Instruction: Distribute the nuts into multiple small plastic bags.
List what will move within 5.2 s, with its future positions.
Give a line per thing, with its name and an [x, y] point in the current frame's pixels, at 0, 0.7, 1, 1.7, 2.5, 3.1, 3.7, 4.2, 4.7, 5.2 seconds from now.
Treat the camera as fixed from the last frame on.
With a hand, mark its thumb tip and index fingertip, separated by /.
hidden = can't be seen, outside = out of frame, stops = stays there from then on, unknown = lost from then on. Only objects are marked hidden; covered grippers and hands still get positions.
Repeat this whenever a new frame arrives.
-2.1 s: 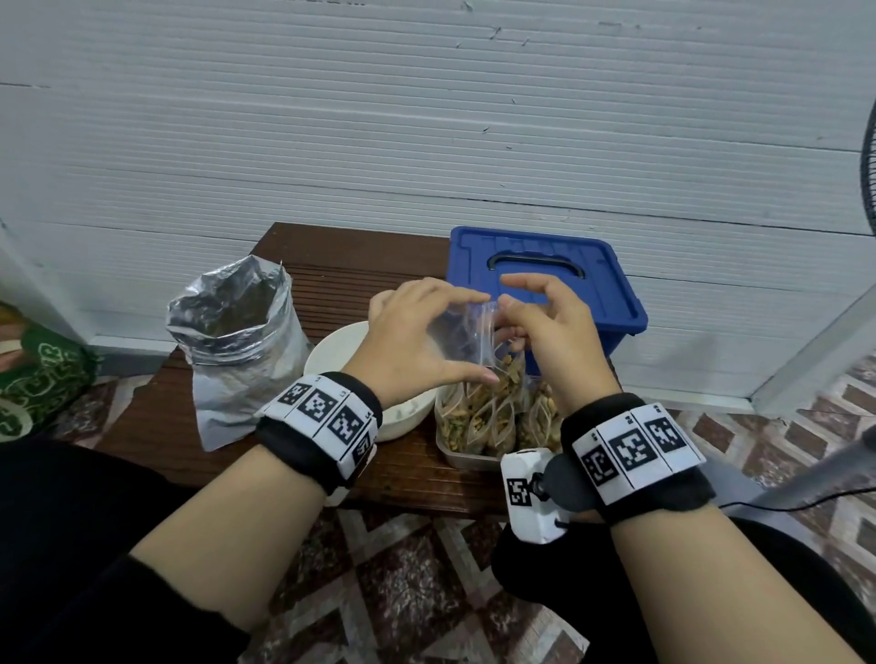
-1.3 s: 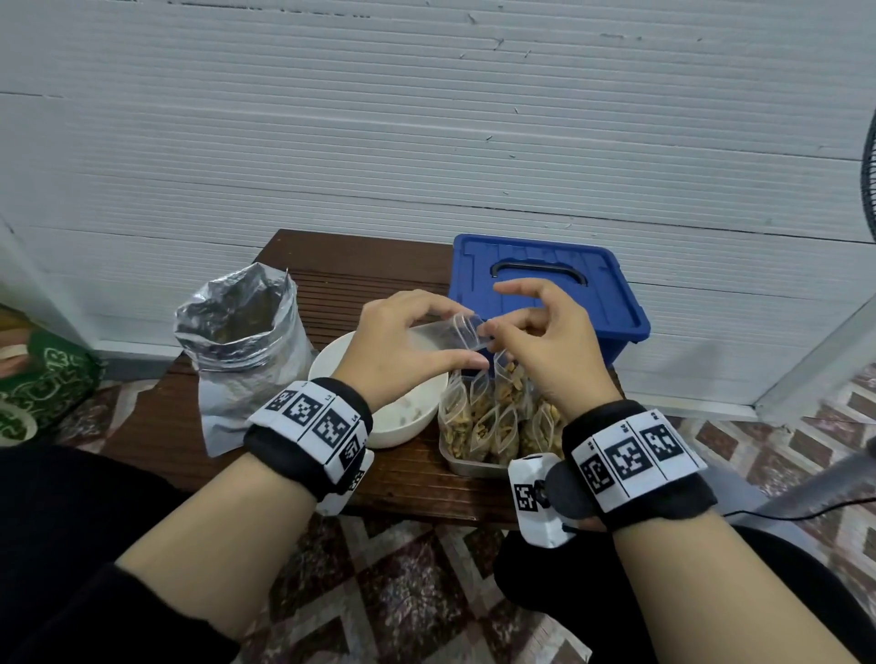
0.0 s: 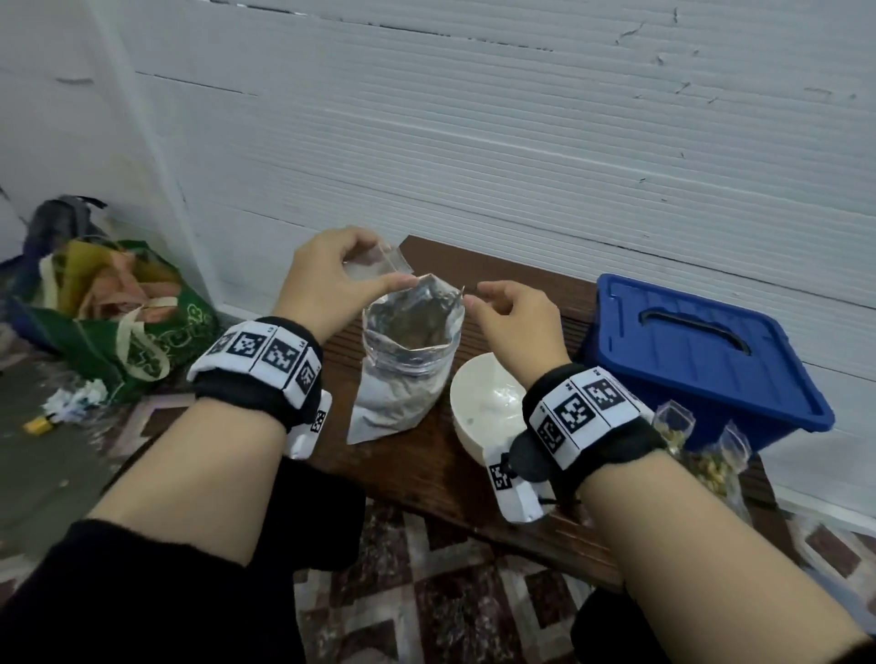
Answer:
small clear zip bag: [376, 263] [384, 279] [386, 279] [371, 282] [390, 286] [378, 269] [378, 272] [374, 267] [390, 286] [386, 276]
metal spoon: [458, 297] [439, 296] [429, 314] [474, 293] [449, 245] [453, 283] [435, 313] [469, 301] [478, 261] [460, 231]
left hand: [421, 285]/[390, 261] [426, 302]/[399, 269] [426, 301]/[404, 269] [406, 315]/[393, 268] [429, 311]/[411, 282] [414, 281]/[399, 273] [417, 284]/[399, 274] [411, 283]/[400, 265] [426, 318]/[411, 277] [426, 292]/[406, 277]
right hand: [468, 292]/[476, 285] [448, 280]/[436, 290] [431, 306]/[428, 326] [551, 250]/[521, 265] [501, 206]/[477, 219] [500, 230]/[480, 236] [449, 296]/[435, 309] [541, 257]/[512, 266] [555, 216]/[525, 228] [528, 177]/[501, 184]

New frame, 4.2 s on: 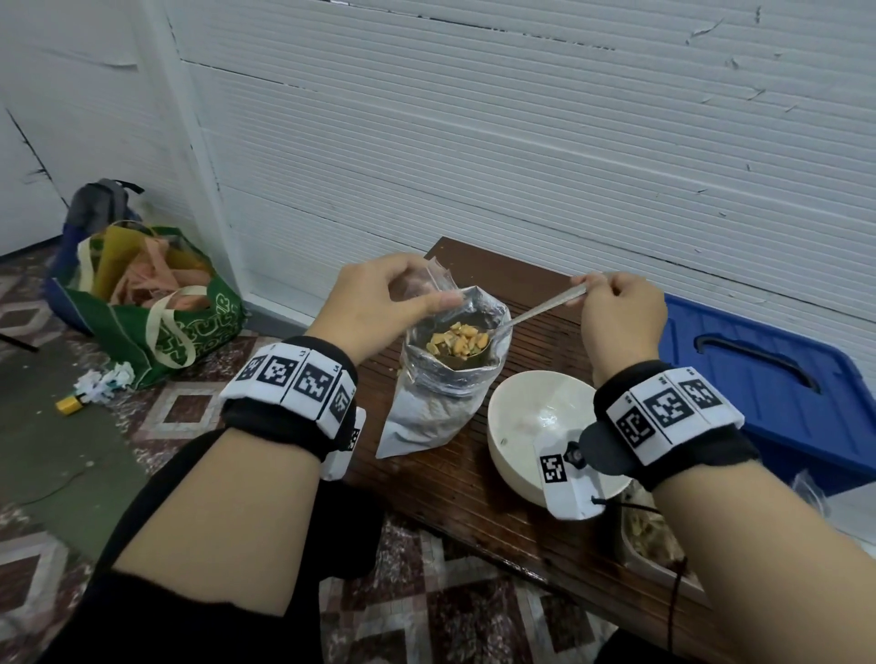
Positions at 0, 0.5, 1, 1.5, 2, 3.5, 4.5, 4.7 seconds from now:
small clear zip bag: [423, 282] [438, 303] [434, 291] [429, 280] [428, 280] [432, 286] [450, 300] [454, 304]
metal spoon: [517, 320] [531, 280] [521, 250] [507, 299] [482, 328] [524, 311] [518, 269] [521, 272]
left hand: [463, 302]/[449, 280] [475, 339]/[461, 293] [478, 313]/[454, 293] [461, 284]/[443, 288] [463, 283]/[443, 294] [467, 296]/[446, 297] [483, 329]/[465, 287] [490, 331]/[472, 287]
right hand: [600, 278]/[567, 287] [621, 236]/[586, 247] [602, 196]/[571, 202] [566, 243]/[545, 246] [492, 315]/[480, 336] [599, 264]/[573, 269] [592, 222]/[561, 227] [591, 226]/[562, 231]

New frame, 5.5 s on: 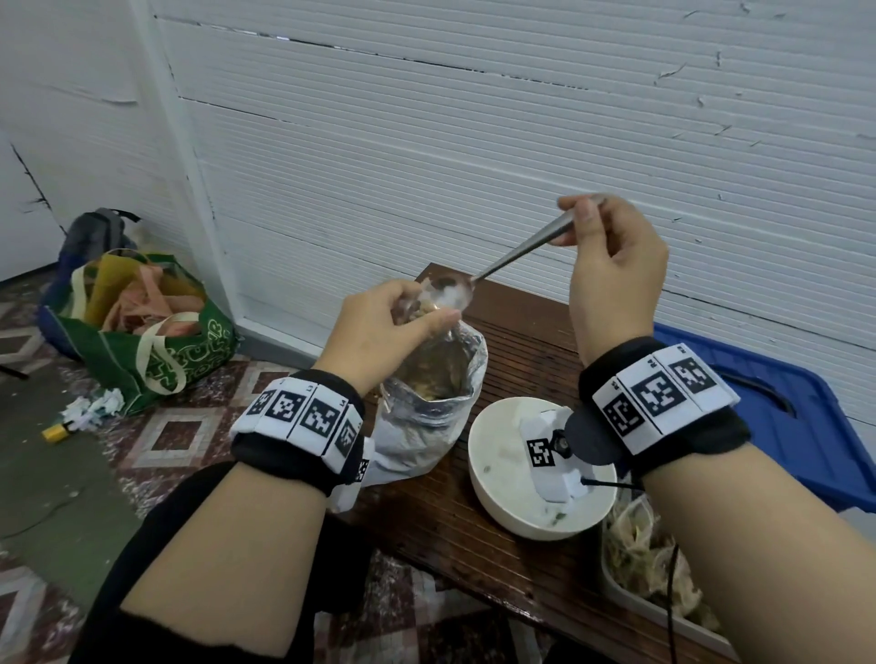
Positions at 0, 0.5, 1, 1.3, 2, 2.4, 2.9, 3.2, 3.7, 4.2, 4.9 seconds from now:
small clear zip bag: [422, 309] [408, 294] [426, 318] [456, 320] [628, 399] [683, 469] [668, 488] [659, 493] stops
small clear zip bag: hidden hidden hidden hidden hidden hidden hidden hidden [548, 476] [548, 476] [538, 438]
metal spoon: [506, 259] [485, 324] [467, 353] [470, 351] [477, 345] stops
left hand: [459, 318]/[435, 309] [447, 287]/[434, 291] [455, 297]/[452, 274] [482, 301]/[471, 281] [667, 401]/[641, 367] [712, 466]/[687, 448] [697, 493]/[675, 472] [712, 513]/[673, 478] [563, 459]/[544, 438] [549, 481]/[534, 457] [546, 434]/[545, 434]
right hand: [590, 206]/[561, 207] [538, 263]/[522, 284] [474, 321]/[474, 332] [502, 265]/[490, 309] [701, 313]/[681, 351] [802, 383]/[773, 408] [796, 416]/[768, 434] [785, 422]/[758, 441] [756, 407]/[734, 424] [698, 410]/[685, 425] [665, 423]/[657, 429]

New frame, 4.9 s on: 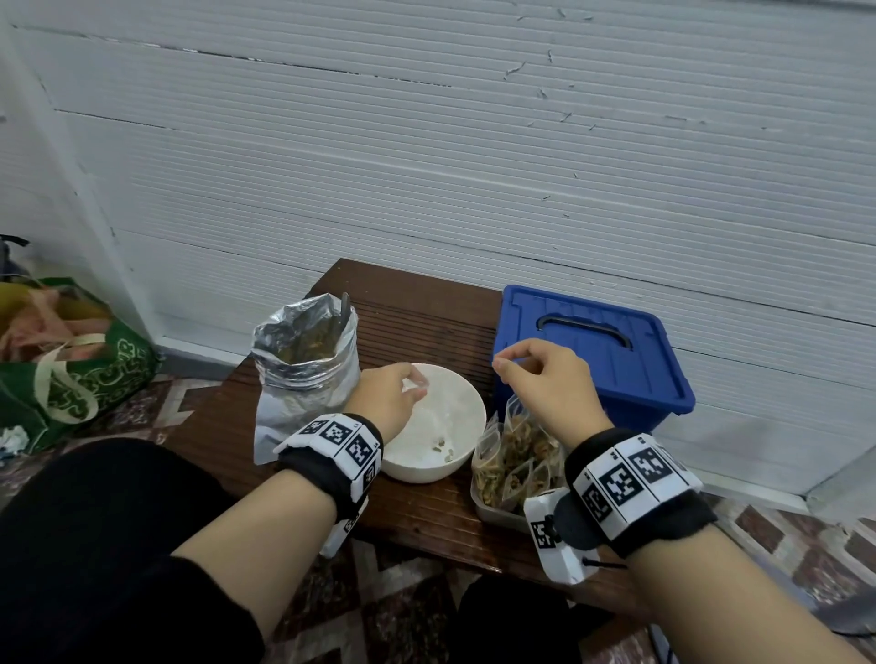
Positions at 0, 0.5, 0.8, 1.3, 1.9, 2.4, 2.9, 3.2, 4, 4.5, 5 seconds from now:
small clear zip bag: [416, 393] [459, 348] [474, 352] [476, 366] [473, 366] [465, 365] [446, 354] [395, 328] [267, 272] [277, 282] [286, 285]
metal spoon: [342, 314] [342, 314] [342, 314] [342, 314] [342, 314] [342, 314] [342, 314] [340, 315] [336, 319] [327, 327] [339, 330]
left hand: [423, 388]/[424, 389] [439, 349]/[424, 339] [440, 347]/[429, 337] [509, 410]/[500, 330] [516, 410]/[498, 335] [499, 396]/[488, 351] [478, 385]/[467, 336] [427, 344]/[411, 296] [292, 290]/[278, 253] [300, 301]/[289, 260] [307, 300]/[299, 269]
right hand: [497, 357]/[493, 362] [490, 344]/[499, 344] [507, 346]/[510, 372] [501, 353]/[500, 374] [506, 358]/[490, 364] [494, 351]/[490, 359] [499, 330]/[492, 345] [454, 314]/[445, 326] [333, 294]/[342, 286] [325, 308]/[334, 316] [341, 310]/[347, 314]

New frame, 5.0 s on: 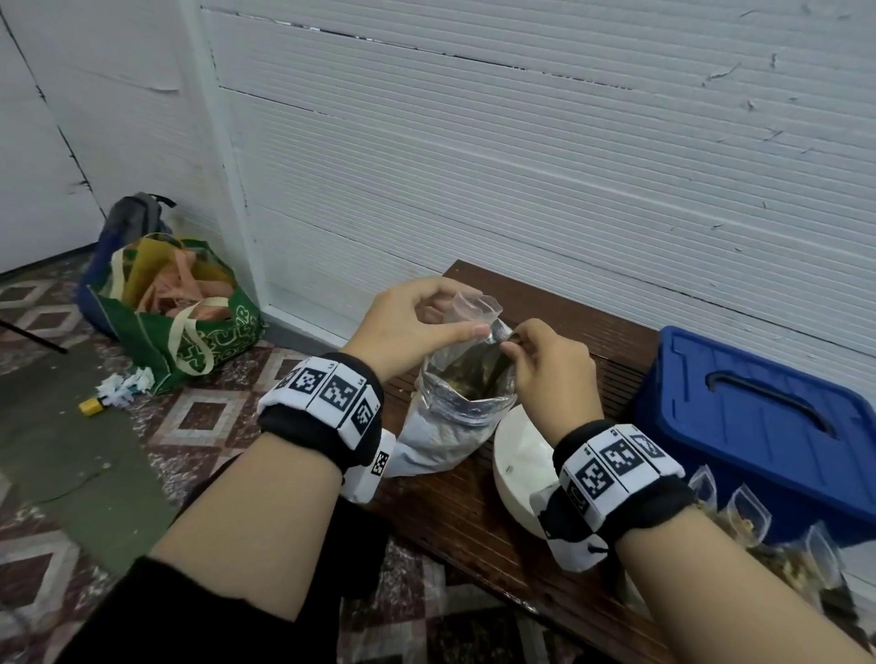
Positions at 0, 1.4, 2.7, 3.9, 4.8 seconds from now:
small clear zip bag: [468, 314] [501, 312] [488, 332] [473, 299] [464, 297]
metal spoon: [498, 363] [523, 354] [561, 313] [508, 354] [569, 327]
left hand: [486, 333]/[482, 296] [515, 333]/[511, 295] [517, 361]/[506, 321] [501, 314]/[486, 307] [492, 319]/[478, 303]
right hand: [507, 343]/[510, 347] [546, 327]/[545, 343] [628, 273]/[626, 288] [504, 343]/[522, 353] [641, 296]/[646, 319]

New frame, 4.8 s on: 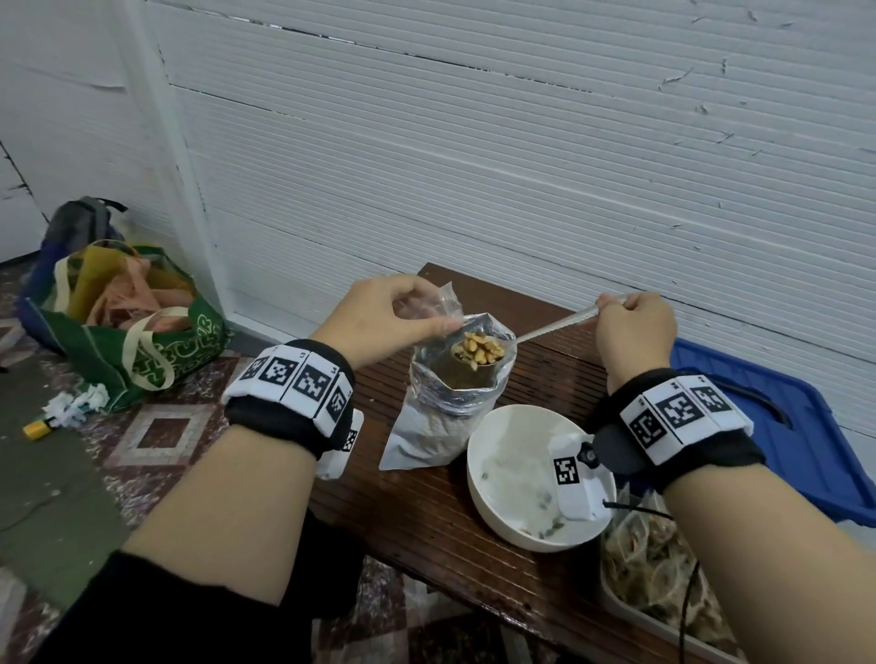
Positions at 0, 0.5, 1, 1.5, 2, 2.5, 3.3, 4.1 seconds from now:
small clear zip bag: [431, 305] [445, 327] [457, 328] [444, 313] [444, 311] [444, 311] [441, 323] [457, 333]
metal spoon: [539, 331] [533, 308] [522, 290] [545, 300] [487, 364] [500, 362] [558, 311] [518, 302]
left hand: [461, 327]/[446, 311] [472, 357]/[461, 322] [490, 348]/[471, 325] [473, 329]/[460, 318] [474, 329]/[459, 318] [473, 332]/[462, 319] [467, 347]/[456, 321] [486, 357]/[471, 324]
right hand: [609, 298]/[614, 321] [610, 260]/[610, 281] [583, 242]/[588, 258] [628, 251]/[628, 265] [480, 358]/[496, 371] [535, 326]/[533, 340] [640, 276]/[642, 299] [579, 254]/[578, 269]

